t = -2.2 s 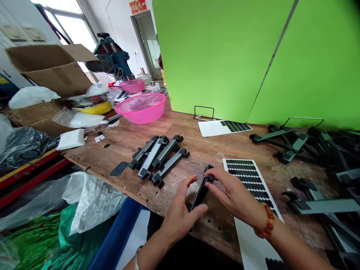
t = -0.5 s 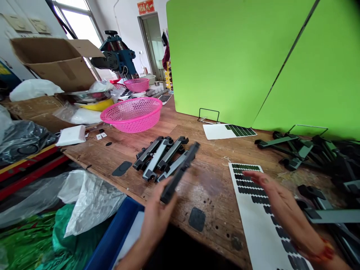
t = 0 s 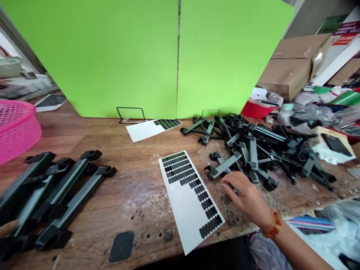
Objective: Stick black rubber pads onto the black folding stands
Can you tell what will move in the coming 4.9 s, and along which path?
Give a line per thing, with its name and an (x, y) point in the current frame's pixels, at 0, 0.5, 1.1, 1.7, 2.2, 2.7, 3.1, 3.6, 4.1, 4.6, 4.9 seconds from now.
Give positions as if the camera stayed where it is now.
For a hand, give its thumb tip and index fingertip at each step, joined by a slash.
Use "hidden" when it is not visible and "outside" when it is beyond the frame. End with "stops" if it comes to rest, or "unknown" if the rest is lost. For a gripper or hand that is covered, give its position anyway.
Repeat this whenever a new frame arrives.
black and grey folding stand: (59, 202) (14, 196) stops
black and grey folding stand: (226, 165) (225, 166) (129, 205) (127, 220) (127, 220) (127, 220) (122, 220) (118, 225) (120, 222) (119, 227) (120, 227)
white sheet of black rubber pads: (187, 195) (187, 195) (187, 195) (187, 190) (186, 185) (187, 186) (186, 195) stops
small black rubber pad: hidden hidden hidden hidden (195, 223) (195, 227) (177, 216) (156, 215) (154, 216) (154, 216) hidden
right hand: (227, 184)/(223, 182) (235, 177)/(233, 175) (145, 225)/(144, 225) (197, 205)/(191, 190) (198, 222)/(195, 225) (198, 225)/(199, 232) (182, 213)/(183, 215) (158, 215)/(162, 214) (157, 216)/(161, 215) (158, 215)/(159, 216) (163, 213)/(156, 219)

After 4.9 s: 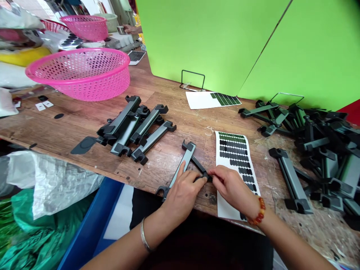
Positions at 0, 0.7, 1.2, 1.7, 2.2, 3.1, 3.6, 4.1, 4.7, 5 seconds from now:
black and grey folding stand: (180, 169) (180, 170) (180, 171) (180, 169) (203, 182) (198, 190) (198, 190) (197, 190) (197, 189) (198, 186)
small black rubber pad: hidden (243, 213) (245, 214) (246, 198) (206, 171) (172, 173) (171, 173) (172, 174) hidden hidden
left hand: (201, 184)/(208, 179) (210, 188)/(216, 181) (229, 215)/(236, 209) (210, 179)/(213, 178) (177, 167)/(177, 163) (172, 177)/(175, 170) (172, 177)/(175, 170) (172, 176)/(175, 170) (171, 182)/(177, 172) (175, 183)/(178, 167)
right hand: (215, 177)/(208, 178) (251, 195)/(249, 200) (246, 210)/(247, 217) (250, 196)/(253, 202) (211, 169)/(214, 174) (176, 172)/(179, 172) (176, 173)/(178, 172) (177, 172)/(178, 173) (189, 161)/(191, 158) (223, 181)/(222, 180)

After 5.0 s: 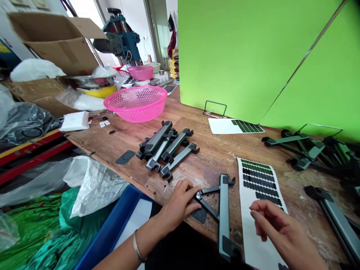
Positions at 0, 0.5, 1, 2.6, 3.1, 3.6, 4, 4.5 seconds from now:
black and grey folding stand: (224, 214) (223, 208) (214, 192) (193, 172) (171, 137) (182, 139) stops
black and grey folding stand: (340, 225) (340, 225) (340, 225) (340, 225) (340, 225) (340, 221) (318, 197) (222, 202)
left hand: (199, 205)/(202, 189) (223, 180)/(221, 182) (199, 182)/(204, 172) (199, 185)/(201, 164) (168, 144)/(161, 142) (192, 151)/(186, 141) (249, 191)/(244, 182) (235, 190)/(228, 181)
right hand: (253, 212)/(250, 211) (232, 212)/(235, 183) (222, 179)/(220, 157) (195, 163)/(198, 155) (281, 193)/(267, 190) (348, 232)/(350, 224) (320, 210)/(325, 198) (294, 227)/(289, 227)

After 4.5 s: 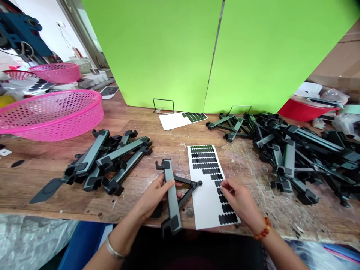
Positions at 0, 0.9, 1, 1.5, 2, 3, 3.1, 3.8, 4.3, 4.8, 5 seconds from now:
black and grey folding stand: (171, 195) (176, 188) (176, 187) (175, 184) (175, 183) (175, 183) (176, 183) (175, 189) (175, 189) (190, 194) (194, 202)
small black rubber pad: hidden (222, 191) (221, 189) (198, 192) (198, 191) (198, 192) hidden hidden hidden hidden hidden
small black rubber pad: hidden hidden hidden hidden hidden hidden hidden (221, 189) (226, 189) (208, 180) (189, 185)
left hand: (177, 179)/(176, 173) (213, 209)/(217, 191) (208, 205)/(213, 190) (189, 201)/(194, 196) (189, 200)/(194, 197) (191, 201)/(197, 196) (191, 200)/(198, 196) (217, 214)/(218, 195) (208, 197)/(211, 189) (173, 181)/(172, 175) (168, 193)/(169, 187)
right hand: (223, 188)/(220, 190) (225, 193)/(226, 195) (224, 191)/(224, 193) (203, 189)/(203, 192) (200, 191)/(202, 192) (205, 197)/(197, 197) (206, 199)/(196, 197) (224, 190)/(221, 193) (228, 189)/(230, 190) (210, 180)/(212, 182) (192, 185)/(194, 188)

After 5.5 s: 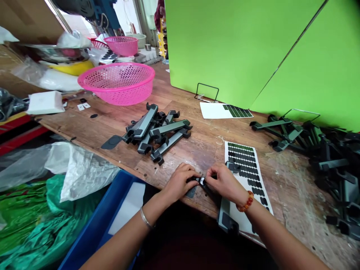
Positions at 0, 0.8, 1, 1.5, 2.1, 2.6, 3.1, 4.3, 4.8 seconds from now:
black and grey folding stand: (226, 201) (226, 199) (226, 194) (227, 190) (205, 161) (199, 166) (199, 165) hidden (164, 118)
left hand: (199, 183)/(202, 178) (198, 183)/(202, 178) (198, 183)/(202, 178) (198, 183)/(202, 178) (207, 184)/(201, 154) (194, 179)/(193, 166) (194, 179)/(189, 162) unknown
right hand: (208, 177)/(209, 183) (205, 178)/(206, 183) (206, 181)/(204, 183) (206, 194)/(201, 184) (223, 158)/(218, 147) (209, 122)/(204, 138) unknown

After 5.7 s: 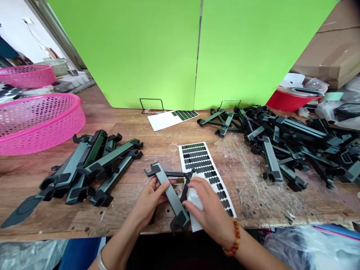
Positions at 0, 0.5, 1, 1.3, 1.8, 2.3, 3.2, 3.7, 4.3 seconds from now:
black and grey folding stand: (170, 194) (177, 191) (176, 187) (176, 187) (173, 188) stops
small black rubber pad: hidden hidden (213, 197) (215, 197) (197, 191) (194, 193) (194, 193) (194, 193) hidden
left hand: (173, 181)/(171, 179) (177, 179)/(173, 169) (206, 212)/(211, 200) (207, 212)/(210, 201) (186, 201)/(191, 199) (187, 204)/(191, 201) (187, 209)/(195, 198) (187, 207)/(195, 197) (184, 206)/(195, 192)
right hand: (190, 200)/(189, 188) (218, 193)/(215, 196) (216, 194)/(215, 198) (218, 197)/(219, 200) (201, 188)/(201, 190) (198, 190)/(199, 192) (198, 191)/(198, 193) (201, 191)/(195, 195) (208, 193)/(201, 191)

